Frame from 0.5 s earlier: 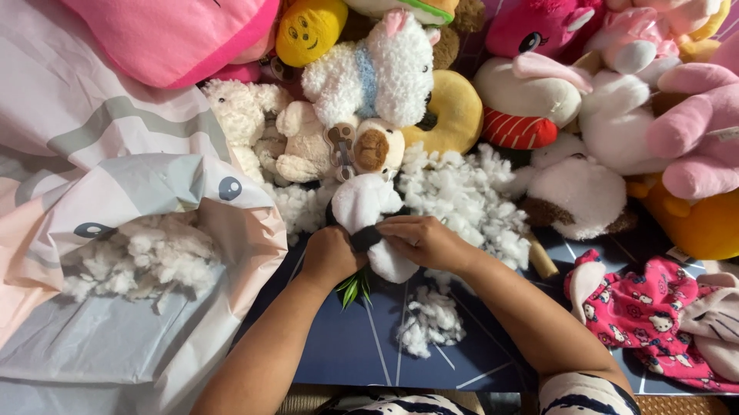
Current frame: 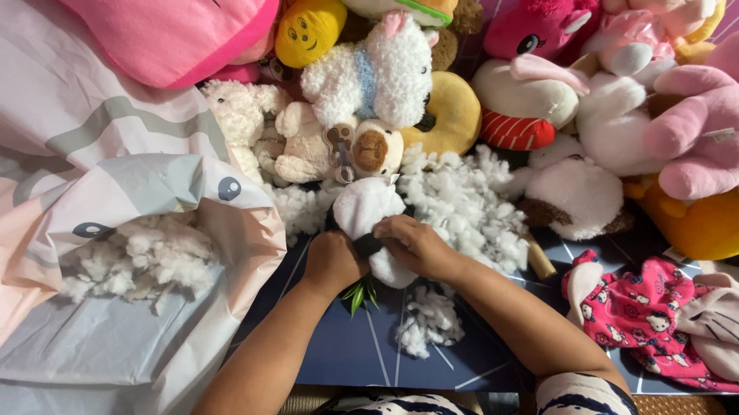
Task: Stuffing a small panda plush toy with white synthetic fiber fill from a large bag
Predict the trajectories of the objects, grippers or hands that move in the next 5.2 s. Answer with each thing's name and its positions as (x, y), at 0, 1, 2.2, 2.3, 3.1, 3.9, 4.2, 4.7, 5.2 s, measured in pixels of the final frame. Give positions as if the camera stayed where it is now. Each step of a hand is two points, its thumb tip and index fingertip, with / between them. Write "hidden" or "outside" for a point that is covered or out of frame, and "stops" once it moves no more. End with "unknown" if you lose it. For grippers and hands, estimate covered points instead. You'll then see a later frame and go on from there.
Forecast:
left hand: (375, 252)/(352, 256) (373, 247)/(349, 259) (367, 243)/(345, 251) (363, 242)/(342, 251) (365, 246)/(346, 257) (367, 246)/(346, 254) (367, 247)/(346, 253) (373, 255)/(353, 263) (371, 259)/(344, 262)
right hand: (382, 240)/(375, 236) (372, 253)/(374, 224) (388, 221)/(389, 201) (393, 216)/(391, 207) (383, 232)/(385, 219) (401, 225)/(386, 215) (389, 235)/(378, 226) (387, 232)/(379, 223) (370, 269)/(376, 242)

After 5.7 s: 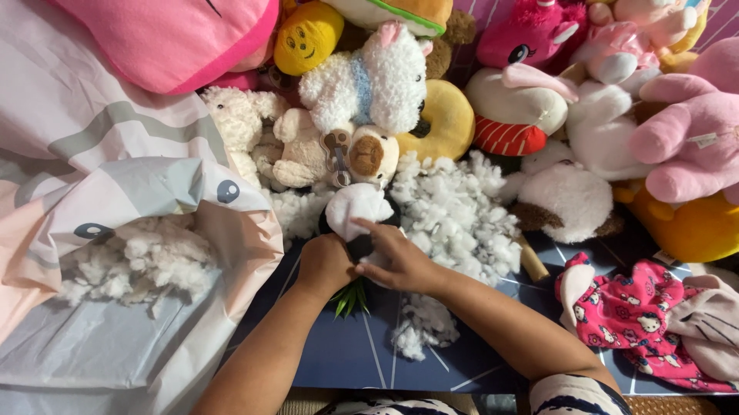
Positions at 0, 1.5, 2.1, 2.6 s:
right hand: (354, 271)/(353, 217) (381, 223)/(381, 187) (408, 195)/(401, 188) (376, 250)/(362, 242)

